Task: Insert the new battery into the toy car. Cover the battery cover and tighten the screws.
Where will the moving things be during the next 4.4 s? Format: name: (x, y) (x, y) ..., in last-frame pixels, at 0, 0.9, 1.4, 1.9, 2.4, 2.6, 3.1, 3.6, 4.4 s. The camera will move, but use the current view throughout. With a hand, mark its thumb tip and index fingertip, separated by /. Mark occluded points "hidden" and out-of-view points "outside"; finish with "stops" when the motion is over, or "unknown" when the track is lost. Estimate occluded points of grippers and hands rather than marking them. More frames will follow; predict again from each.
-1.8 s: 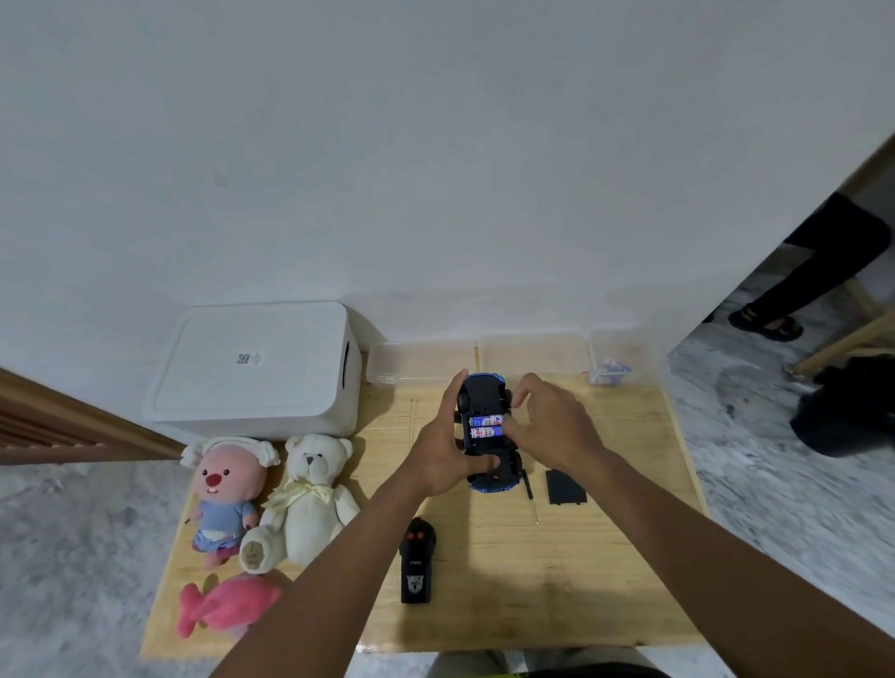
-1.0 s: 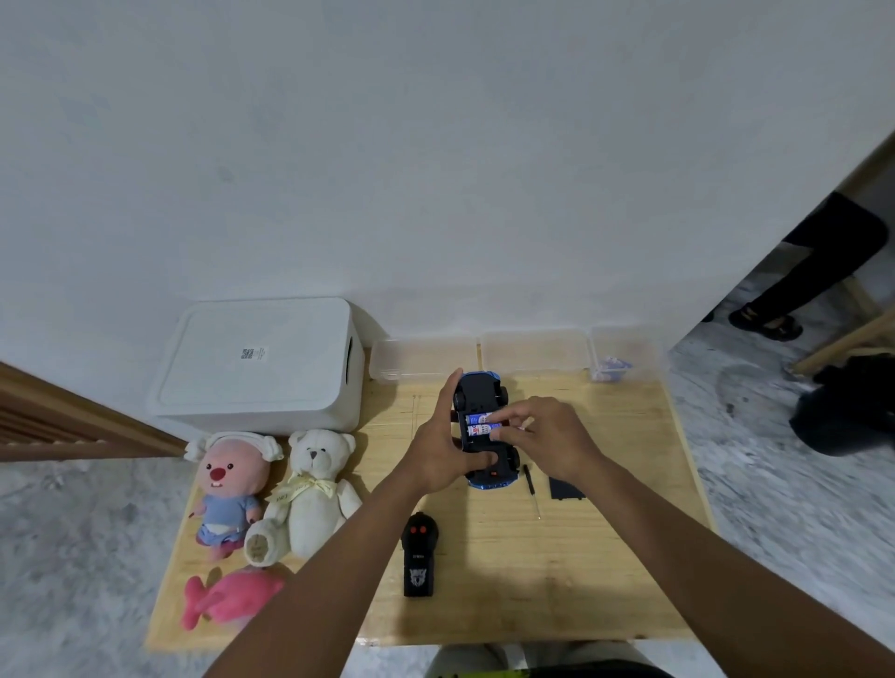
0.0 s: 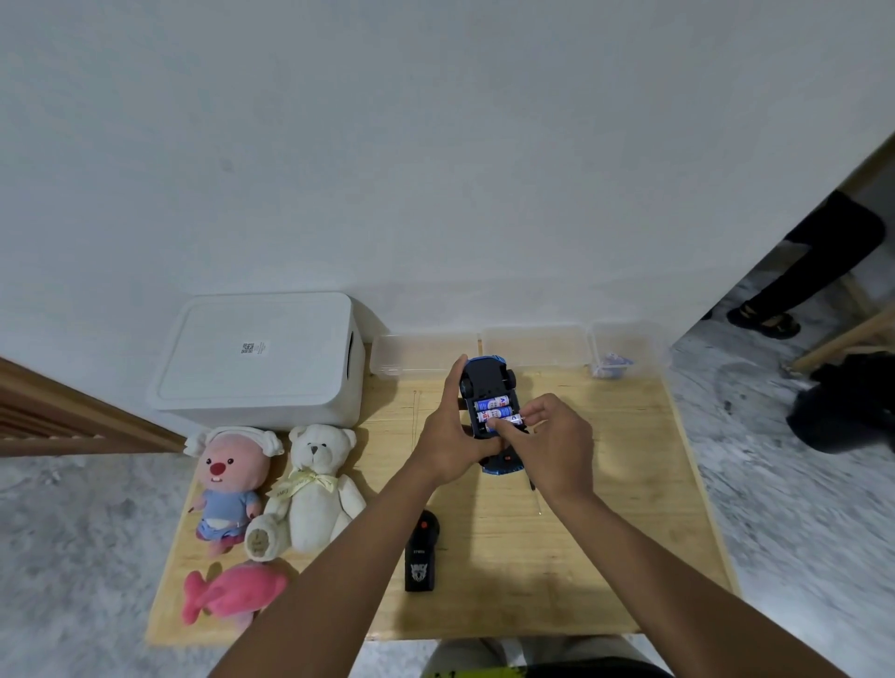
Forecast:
blue toy car: (494, 415) (489, 411) (491, 430) (502, 429) (505, 422) (502, 418) (507, 420) (514, 435) (516, 448)
blue and white battery: (505, 421) (490, 422) (490, 441) (498, 439) (503, 432) (501, 427) (508, 429) (516, 444) (518, 458)
left hand: (506, 441)/(466, 356) (504, 450)/(461, 353) (497, 467)/(467, 368) (503, 466)/(477, 366) (507, 459)/(480, 359) (505, 456)/(476, 356) (510, 456)/(482, 359) (521, 468)/(486, 376) (525, 485)/(481, 391)
right hand: (492, 420)/(522, 418) (497, 415)/(509, 419) (504, 436)/(500, 410) (505, 432)/(497, 404) (512, 421)/(500, 386) (511, 421)/(496, 388) (583, 425)/(573, 401) (575, 501)/(560, 454) (571, 500)/(560, 459)

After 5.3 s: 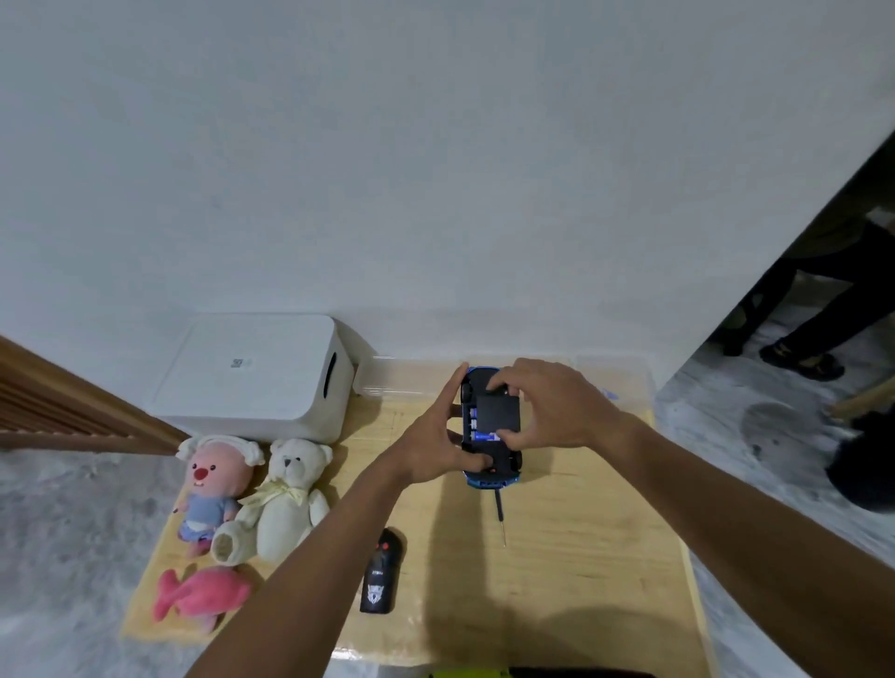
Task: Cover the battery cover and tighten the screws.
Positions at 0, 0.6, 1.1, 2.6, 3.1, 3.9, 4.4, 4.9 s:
black battery cover: (498, 415) (495, 412) (484, 416) (480, 416) (484, 413) (484, 420) stops
left hand: (487, 463)/(469, 364) (489, 453)/(468, 355) (479, 456)/(458, 357) (478, 456)/(454, 355) (482, 452)/(454, 351) (483, 456)/(453, 356) (485, 456)/(454, 354) (484, 453)/(444, 357)
right hand: (501, 436)/(493, 392) (495, 426)/(482, 385) (487, 428)/(472, 390) (480, 423)/(468, 387) (472, 401)/(468, 382) (475, 414)/(469, 396) (487, 405)/(478, 383) (481, 404)/(471, 375)

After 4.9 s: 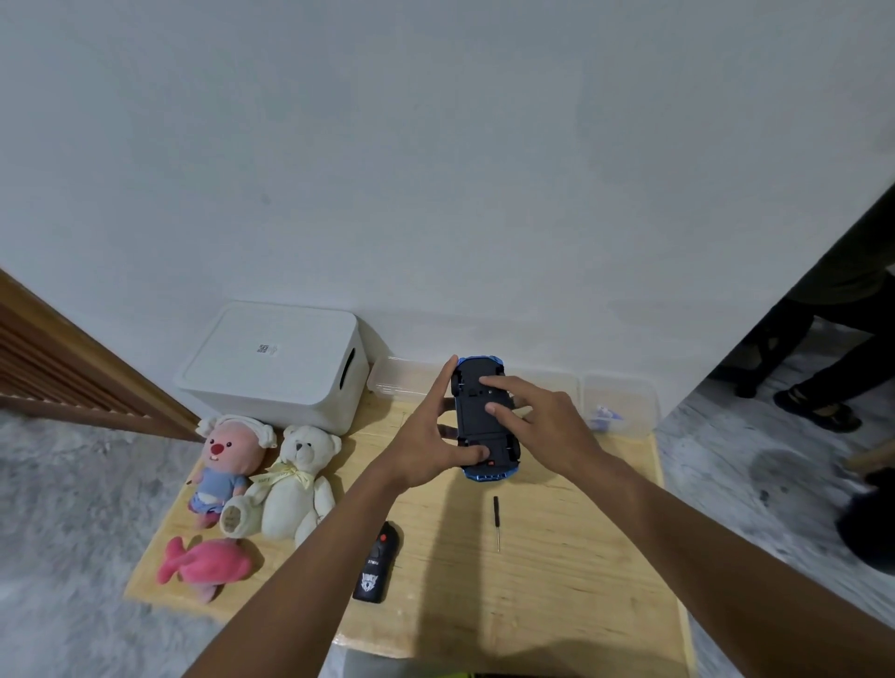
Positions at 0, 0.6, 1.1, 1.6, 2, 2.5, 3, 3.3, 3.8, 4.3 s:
blue toy car: (485, 418) (478, 425) (465, 439) (458, 424) (480, 386) (489, 389) stops
black battery cover: (485, 415) (478, 422) (465, 436) (459, 420) (481, 379) (490, 382) stops
small black screwdriver: (496, 517) (496, 517) (495, 513) (523, 390) (503, 325) (510, 323) (510, 324) (508, 323) (500, 325) (493, 318)
left hand: (488, 452)/(458, 358) (479, 460)/(455, 367) (461, 471)/(451, 383) (454, 453)/(452, 370) (475, 412)/(471, 329) (485, 416)/(478, 331) (485, 419)/(478, 332) (486, 418)/(479, 332) (487, 417)/(478, 331) (490, 418)/(486, 333)
right hand: (489, 405)/(482, 377) (488, 415)/(491, 384) (490, 509)/(507, 503) (531, 392)/(532, 384) (519, 323)/(519, 317) (516, 330)/(514, 323) (515, 334)/(514, 325) (514, 334)/(512, 324) (510, 324)/(507, 321) (507, 323)/(498, 316)

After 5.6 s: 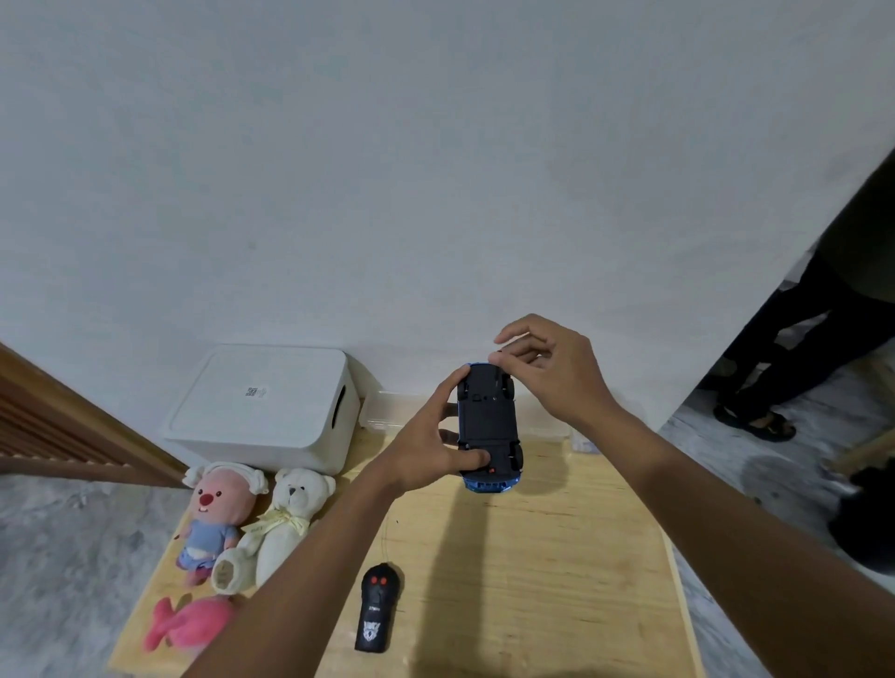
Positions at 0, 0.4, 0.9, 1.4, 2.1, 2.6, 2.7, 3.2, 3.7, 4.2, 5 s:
blue toy car: (489, 426) (481, 427) (472, 428) (470, 431) (460, 427) (459, 425) (458, 426) (452, 425) (437, 432) (403, 441) (391, 459)
black battery cover: (488, 421) (481, 421) (472, 423) (470, 425) (459, 422) (459, 420) (458, 420) (451, 419) (435, 425) (404, 433) (391, 453)
small black screwdriver: (499, 361) (492, 363) (481, 362) (477, 368) (466, 363) (461, 363) (462, 364) (455, 363) (441, 369) (406, 374) (395, 396)
left hand: (488, 455)/(473, 369) (480, 456)/(464, 368) (469, 459)/(455, 371) (471, 461)/(451, 373) (460, 455)/(442, 371) (460, 454)/(441, 369) (459, 454)/(440, 369) (452, 454)/(435, 368) (434, 461)/(422, 373) (398, 472)/(394, 377) (386, 490)/(384, 394)
right hand: (496, 356)/(500, 349) (494, 358)/(495, 354) (488, 359)/(482, 352) (481, 361)/(480, 360) (469, 358)/(469, 352) (465, 355)/(459, 352) (470, 355)/(460, 349) (462, 355)/(449, 348) (446, 357)/(437, 352) (413, 371)/(410, 361) (402, 394)/(397, 384)

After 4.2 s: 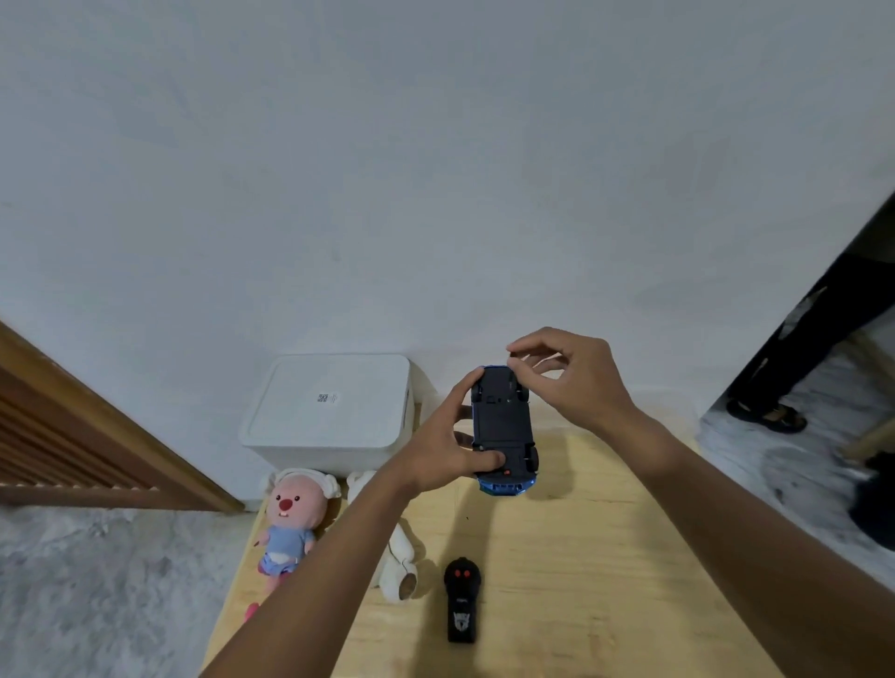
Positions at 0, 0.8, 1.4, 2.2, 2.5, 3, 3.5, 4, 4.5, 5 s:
blue toy car: (503, 429) (491, 448) (504, 453) (507, 442) (502, 438) (502, 430) (501, 424) (491, 426) (522, 448) (538, 498)
black battery cover: (503, 422) (490, 442) (504, 447) (506, 437) (502, 433) (501, 426) (514, 416) hidden hidden hidden
small black screwdriver: (509, 365) (498, 387) (503, 387) (515, 382) (521, 374) (536, 400) (548, 436) (534, 435) (559, 455) hidden
left hand: (502, 458)/(487, 371) (490, 477)/(477, 388) (505, 483)/(492, 391) (506, 471)/(491, 384) (504, 467)/(486, 380) (506, 463)/(483, 373) (476, 416)/(477, 374) (481, 407)/(481, 373) (500, 433)/(504, 409) (531, 484)/(526, 457)
right hand: (515, 363)/(512, 353) (505, 385)/(499, 375) (503, 385)/(503, 377) (515, 376)/(522, 375) (521, 377)/(521, 370) (543, 395)/(526, 389) (502, 427)/(505, 386) (502, 421)/(498, 374) (523, 440)/(521, 403) (545, 494)/(545, 461)

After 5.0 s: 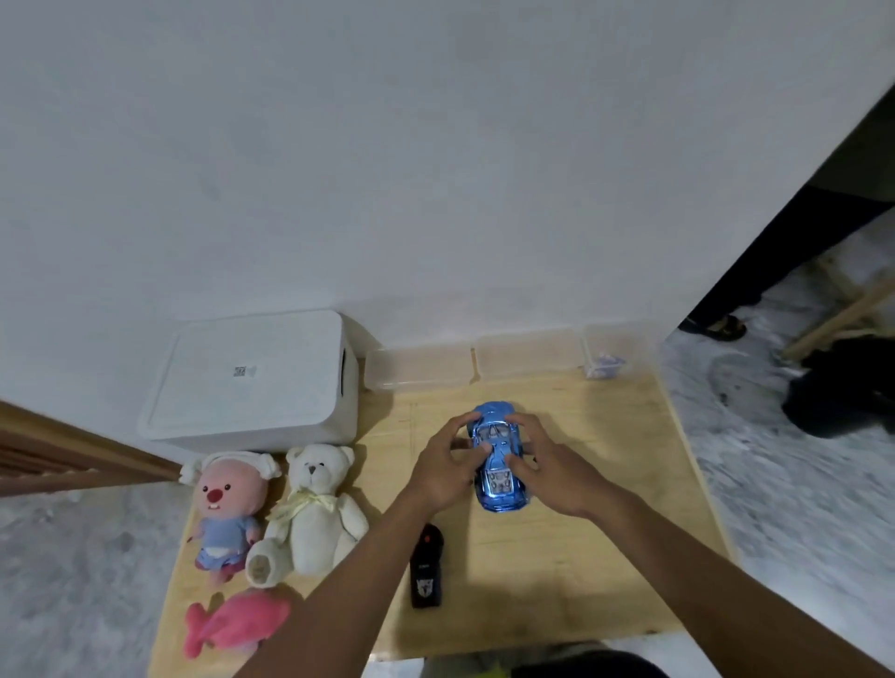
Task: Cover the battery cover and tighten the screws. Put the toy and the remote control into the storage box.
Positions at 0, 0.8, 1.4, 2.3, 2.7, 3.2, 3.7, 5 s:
blue toy car: (498, 456) (512, 470) stops
clear plastic box lid: (420, 365) (420, 365) (420, 365) (418, 357) (423, 337) stops
left hand: (489, 443)/(484, 414) (495, 442)/(478, 420) (412, 394)/(397, 356) (413, 379)/(377, 334) (417, 357)/(371, 323) (417, 370)/(371, 321) (415, 381)/(371, 322) (408, 381)/(369, 326)
right hand: (505, 453)/(503, 416) (529, 450)/(524, 419) (465, 385)/(454, 352) (449, 362)/(452, 344) (454, 335)/(460, 328) (462, 383)/(462, 317) (452, 361)/(442, 350) (455, 357)/(443, 345)

